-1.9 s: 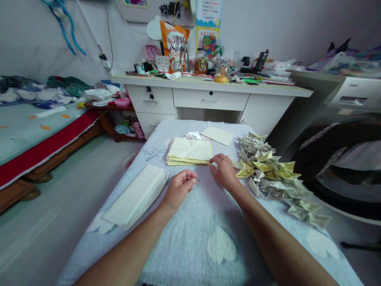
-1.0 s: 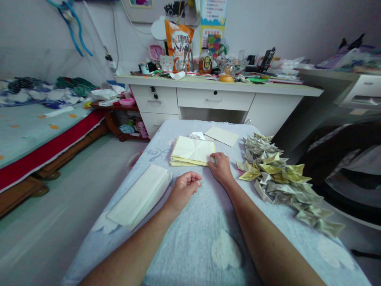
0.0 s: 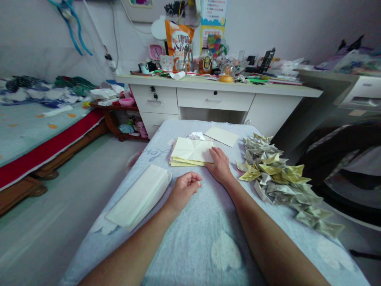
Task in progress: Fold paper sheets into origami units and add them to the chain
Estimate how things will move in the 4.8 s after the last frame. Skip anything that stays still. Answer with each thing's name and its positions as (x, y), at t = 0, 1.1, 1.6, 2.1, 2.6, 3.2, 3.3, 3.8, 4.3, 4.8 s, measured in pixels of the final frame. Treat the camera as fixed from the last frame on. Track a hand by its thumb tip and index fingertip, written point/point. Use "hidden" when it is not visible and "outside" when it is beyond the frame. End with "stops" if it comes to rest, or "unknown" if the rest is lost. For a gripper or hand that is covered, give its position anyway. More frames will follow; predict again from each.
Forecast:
creased cream paper sheet: (193, 149) (195, 148) (195, 148) (195, 152) (195, 152) (195, 151) (195, 152) (199, 159) (207, 184) (211, 182)
left hand: (201, 183)/(202, 180) (202, 183)/(203, 180) (201, 182)/(202, 179) (198, 179)/(195, 166) (199, 179)/(194, 164) (200, 179)/(195, 164) (200, 179)/(195, 164) (193, 179)/(189, 161) (201, 179)/(186, 158) (205, 186)/(203, 174)
right hand: (207, 163)/(209, 150) (207, 159)/(206, 163) (206, 161)/(206, 163) (210, 156)/(213, 146) (207, 155)/(212, 147) (214, 151)/(212, 152) (213, 152)/(213, 154) (219, 162)/(221, 160) (222, 176)/(219, 172) (224, 175)/(227, 163)

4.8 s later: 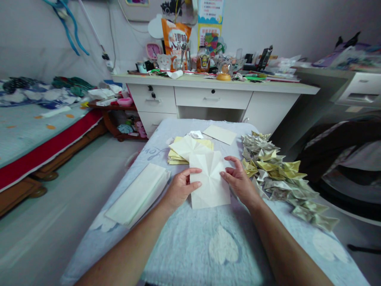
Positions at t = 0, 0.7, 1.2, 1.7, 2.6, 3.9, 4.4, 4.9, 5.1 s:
creased cream paper sheet: (209, 179) (203, 171) (206, 171) (212, 177) (207, 184) (206, 186) (206, 186) stops
left hand: (203, 183)/(201, 172) (195, 178)/(198, 175) (198, 185)/(205, 183) (207, 198)/(201, 168) (202, 182)/(198, 177) (200, 178)/(199, 179) (200, 179)/(197, 178) (198, 180)/(196, 171) (198, 184)/(200, 171)
right hand: (222, 172)/(225, 161) (220, 176)/(216, 175) (225, 169)/(221, 163) (223, 174)/(226, 157) (221, 173)/(220, 180) (219, 175)/(223, 181) (218, 176)/(221, 181) (214, 180)/(216, 171) (217, 181)/(218, 170)

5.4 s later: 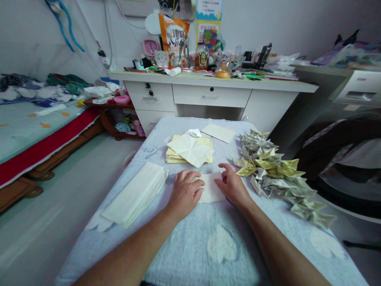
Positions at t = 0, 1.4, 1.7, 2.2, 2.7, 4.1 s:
left hand: (202, 190)/(206, 186) (199, 203)/(206, 184) (193, 200)/(204, 185) (185, 201)/(204, 186) (193, 200)/(201, 177) (199, 187)/(201, 179)
right hand: (217, 179)/(218, 167) (205, 202)/(211, 175) (217, 201)/(215, 169) (215, 190)/(216, 171) (218, 183)/(217, 179) (217, 178)/(219, 169)

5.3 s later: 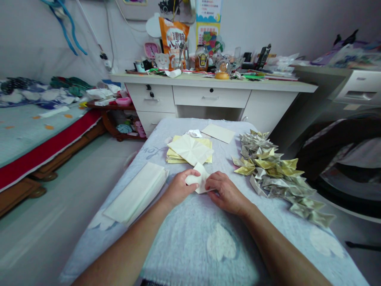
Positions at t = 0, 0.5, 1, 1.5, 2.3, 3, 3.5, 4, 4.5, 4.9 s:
left hand: (198, 186)/(200, 176) (196, 185)/(202, 181) (194, 187)/(200, 182) (197, 190)/(200, 191) (200, 190)/(199, 192) (200, 192)/(199, 192) (200, 191)/(199, 191) (200, 191)/(199, 191) (201, 192)/(205, 185) (200, 192)/(207, 184)
right hand: (211, 193)/(206, 193) (208, 191)/(207, 192) (204, 190)/(206, 190) (208, 192)/(210, 191) (209, 186)/(213, 189) (211, 186)/(214, 190) (211, 185)/(213, 189) (211, 185)/(213, 189) (210, 185)/(213, 189) (211, 185)/(212, 186)

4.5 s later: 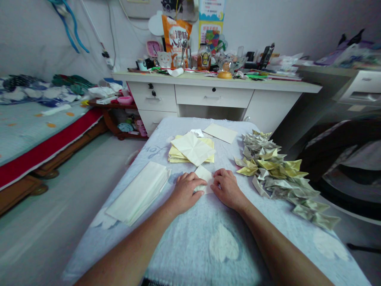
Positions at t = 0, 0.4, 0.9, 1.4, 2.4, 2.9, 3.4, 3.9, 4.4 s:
left hand: (203, 192)/(207, 185) (202, 192)/(209, 184) (203, 192)/(209, 185) (204, 192)/(209, 185) (202, 193)/(209, 186) (202, 193)/(209, 186) (201, 193)/(204, 172) (200, 188)/(208, 176) (200, 180)/(201, 167)
right hand: (212, 185)/(215, 189) (213, 185)/(214, 186) (206, 190)/(213, 182) (204, 190)/(213, 181) (225, 189)/(216, 173) (215, 187)/(217, 176) (210, 186)/(215, 175) (213, 184)/(215, 170) (220, 172)/(220, 161)

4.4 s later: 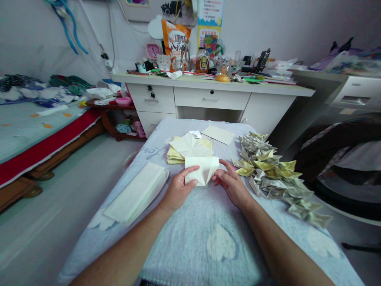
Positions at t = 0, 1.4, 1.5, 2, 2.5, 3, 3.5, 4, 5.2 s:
creased cream paper sheet: (202, 170) (202, 180) stops
left hand: (198, 181)/(199, 167) (203, 198)/(205, 200) (204, 197)/(204, 198) (202, 192)/(196, 196) (198, 185)/(196, 190) (198, 186)/(195, 191) (198, 186)/(194, 190) (198, 186)/(194, 190) (191, 193)/(196, 189)
right hand: (217, 172)/(218, 162) (211, 188)/(209, 188) (211, 188)/(208, 190) (209, 198)/(208, 195) (207, 190)/(209, 193) (207, 191)/(209, 191) (207, 191)/(207, 190) (203, 191)/(207, 190) (202, 193)/(206, 190)

